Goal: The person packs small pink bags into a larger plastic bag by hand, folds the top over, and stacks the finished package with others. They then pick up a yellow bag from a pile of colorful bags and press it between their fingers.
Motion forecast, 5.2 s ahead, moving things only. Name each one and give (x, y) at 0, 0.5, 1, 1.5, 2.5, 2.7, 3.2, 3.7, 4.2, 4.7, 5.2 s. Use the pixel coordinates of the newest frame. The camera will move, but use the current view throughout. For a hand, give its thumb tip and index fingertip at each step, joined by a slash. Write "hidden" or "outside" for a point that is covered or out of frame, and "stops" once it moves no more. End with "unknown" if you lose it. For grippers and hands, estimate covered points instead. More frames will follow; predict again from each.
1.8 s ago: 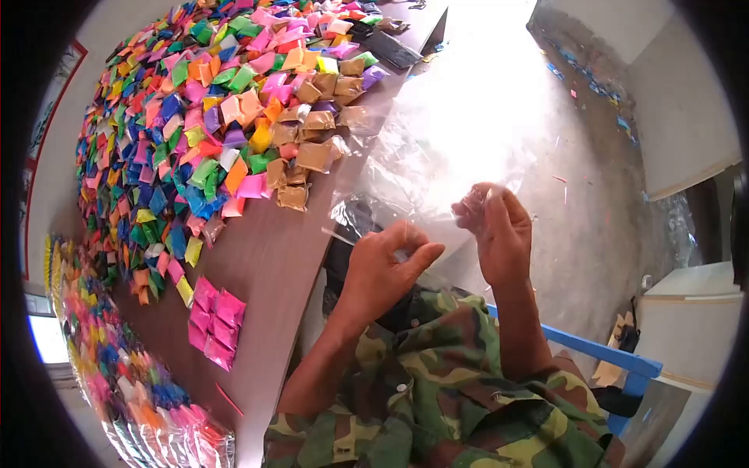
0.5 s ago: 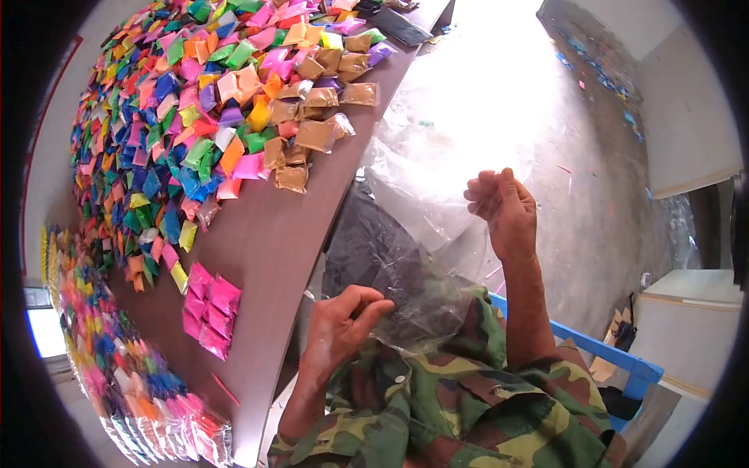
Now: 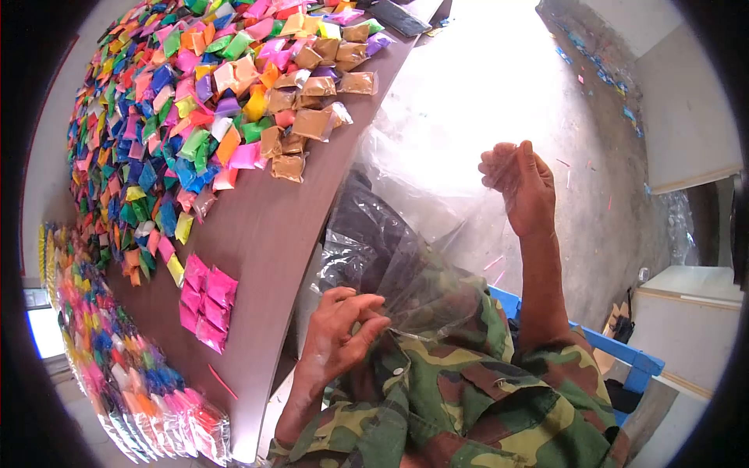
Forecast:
large clear plastic bag: (404, 255) (382, 234) (402, 256) (407, 245) (395, 246) (394, 244) (360, 214) (346, 251) stops
left hand: (381, 325)/(378, 309) (372, 266)/(392, 260) (463, 280)/(480, 258) (476, 306)/(491, 293) (464, 309)/(471, 303) (465, 299)/(469, 271) (420, 251)/(423, 222) (358, 219)/(345, 187) (347, 191)/(341, 174) (326, 238)/(306, 201) (296, 238)/(286, 213)
right hand: (528, 144)/(494, 150) (489, 143)/(453, 159) (421, 151)/(396, 171) (434, 147)/(411, 167) (418, 154)/(399, 169) (447, 165)/(429, 157) (438, 240)/(429, 244) (421, 241)/(410, 247) (417, 245)/(406, 252) (415, 240)/(402, 244) (415, 235)/(400, 242)

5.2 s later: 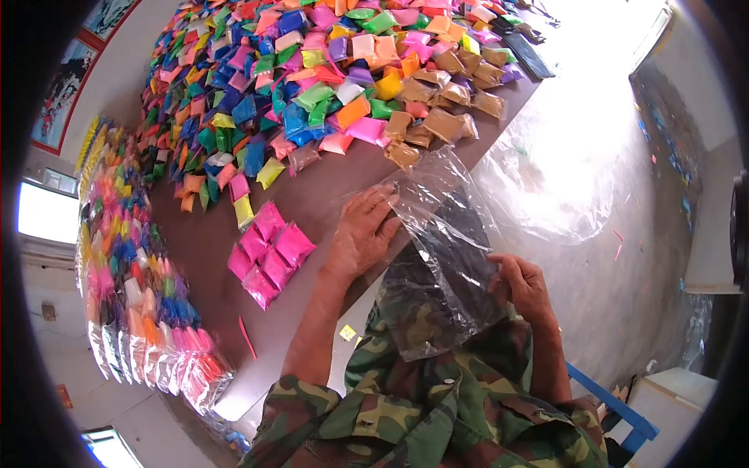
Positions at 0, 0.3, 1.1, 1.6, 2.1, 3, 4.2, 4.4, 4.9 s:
large clear plastic bag: (435, 252) (433, 246) (387, 202) (336, 175) (321, 168) (337, 175) (335, 156) (337, 148) (341, 155)
small pink bag: (254, 243) (254, 243) (254, 243) (254, 243) (254, 243) (253, 230) (394, 184) (409, 190) (417, 190)
left hand: (397, 224)/(395, 198) (381, 228)/(377, 205) (376, 237)/(362, 208) (348, 213)/(345, 199) (348, 212)/(356, 213) (265, 226)/(255, 203) (384, 203)/(382, 181) (391, 211)/(397, 191) (406, 211)/(404, 195)
right hand: (507, 259)/(489, 260) (507, 253)/(488, 255) (466, 203)/(450, 208) (391, 170)/(398, 146) (372, 224)/(372, 177) (379, 216)/(377, 176) (415, 166)/(419, 141) (413, 159)/(412, 147) (408, 155)/(406, 151)

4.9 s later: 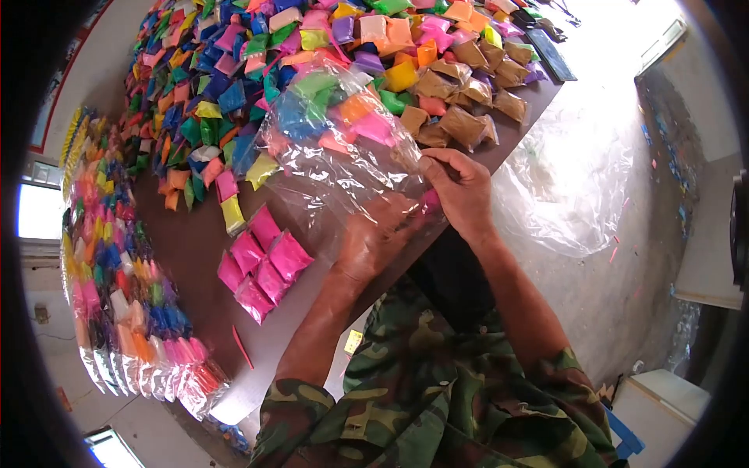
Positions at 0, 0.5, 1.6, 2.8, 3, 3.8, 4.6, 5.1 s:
large clear plastic bag: (345, 158) (347, 165) (351, 178) (343, 171) (341, 167) (340, 171) (343, 173) (347, 171)
small pink bag: (431, 200) (436, 203) (428, 208) (431, 213) stops
small pink bag: (270, 280) (270, 280) (271, 263) (423, 200) stops
small pink bag: (290, 255) (290, 255) (290, 255) (290, 255) (290, 255) (290, 255) (335, 253) (339, 264)
left hand: (418, 224)/(417, 207) (416, 228)/(423, 210) (284, 262)/(271, 241) (412, 217)/(410, 198) (414, 214)/(408, 193) (345, 255)/(341, 235) (337, 270)/(327, 263) (331, 274)/(321, 246)

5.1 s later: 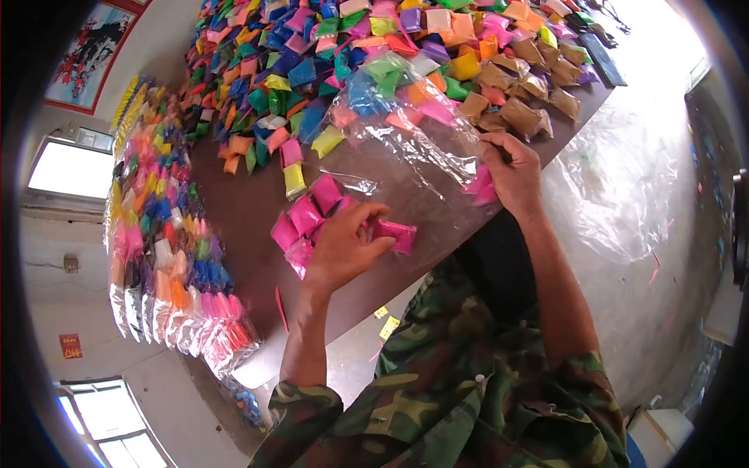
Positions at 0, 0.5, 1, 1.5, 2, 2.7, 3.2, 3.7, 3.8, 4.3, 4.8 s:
large clear plastic bag: (412, 146) (402, 140) (406, 123) (408, 125) (411, 135) (413, 126) (412, 127) (410, 131) (412, 134) (412, 146) (405, 133)
small pink bag: (479, 181) (481, 181) (482, 177) (487, 180) (491, 182) (496, 179) (494, 181) (485, 181) stops
small pink bag: (394, 235) (445, 172) (473, 162) (481, 167) (488, 171) (492, 165) (492, 165) (482, 168) stops
small pink bag: (349, 206) (349, 206) (349, 206) (349, 206) (349, 206) (349, 206) (349, 206) (349, 206) (349, 206) (361, 214) (437, 170)
left hand: (386, 240)/(380, 213) (452, 177)/(442, 161) (460, 175)/(452, 172) (457, 183)/(466, 168) (454, 190)/(473, 168) (475, 171)/(484, 152) (481, 172)/(482, 157) (455, 183)/(452, 168) (423, 190)/(420, 172) (347, 217)/(354, 200) (439, 173)/(430, 157)
right hand: (481, 147)/(479, 140) (482, 144)/(481, 140) (492, 139)/(490, 136) (489, 143)/(487, 139) (494, 137)/(490, 137) (493, 133)/(486, 133) (489, 135)/(481, 135) (486, 138)/(482, 140) stops

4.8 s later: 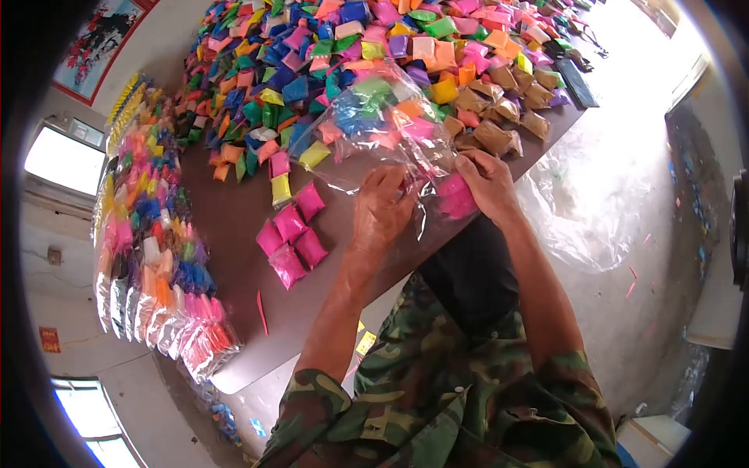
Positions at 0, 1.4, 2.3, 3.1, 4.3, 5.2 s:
large clear plastic bag: (386, 150) (383, 181) (381, 185) (385, 200) (391, 186) (385, 183)
small pink bag: (460, 208) (452, 237) stops
small pink bag: (456, 197) (448, 226) stops
small pink bag: (452, 185) (445, 215) stops
small pink bag: (413, 184) (440, 203) stops
small pink bag: (287, 266) (287, 266) (287, 266) (287, 267) (428, 195) (437, 191)
left hand: (415, 186)/(408, 172) (423, 218)/(428, 205) (416, 220)/(418, 207) (294, 273)/(274, 260) (415, 204)/(411, 192) (428, 210)/(425, 192)
right hand: (457, 159)/(455, 162) (445, 177)/(444, 159) (446, 190)/(442, 173) (444, 190)/(441, 175) (457, 179)/(445, 168) (439, 191)/(439, 172)

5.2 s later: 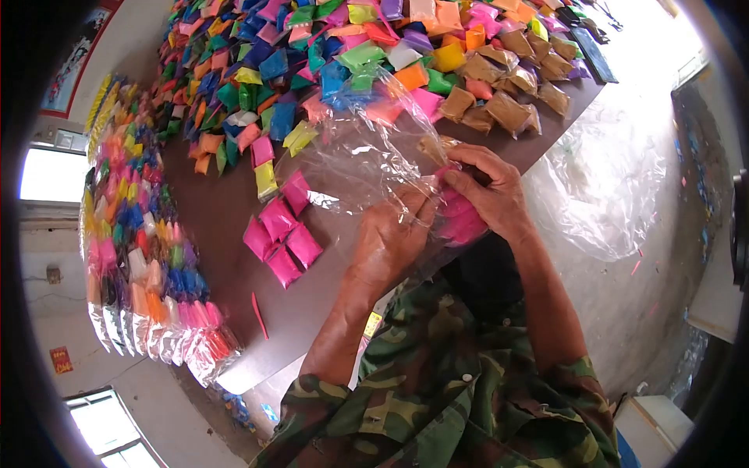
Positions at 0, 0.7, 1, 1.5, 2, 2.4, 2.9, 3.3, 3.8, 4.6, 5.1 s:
small pink bag: (283, 267) (283, 267) (283, 267) (295, 284) (378, 197) (426, 164) (432, 162) stops
small pink bag: (304, 245) (304, 245) (304, 245) (304, 245) (304, 245) (304, 245) (304, 245) (304, 245) (306, 249) (310, 256) (397, 154)
left hand: (436, 202)/(432, 180) (429, 211)/(426, 185) (348, 237)/(337, 224) (296, 281)/(280, 269) (378, 205)/(368, 189) (415, 177)/(402, 160) (414, 177)/(410, 160) (420, 180)/(419, 164) (347, 217)/(334, 204) (306, 265)/(295, 250) (389, 172)/(384, 155)
right hand: (448, 177)/(447, 155) (446, 179)/(448, 155) (445, 180)/(447, 155) (445, 180)/(449, 156) (445, 180)/(447, 156) (450, 174)/(449, 153) (454, 162)/(449, 149) stops

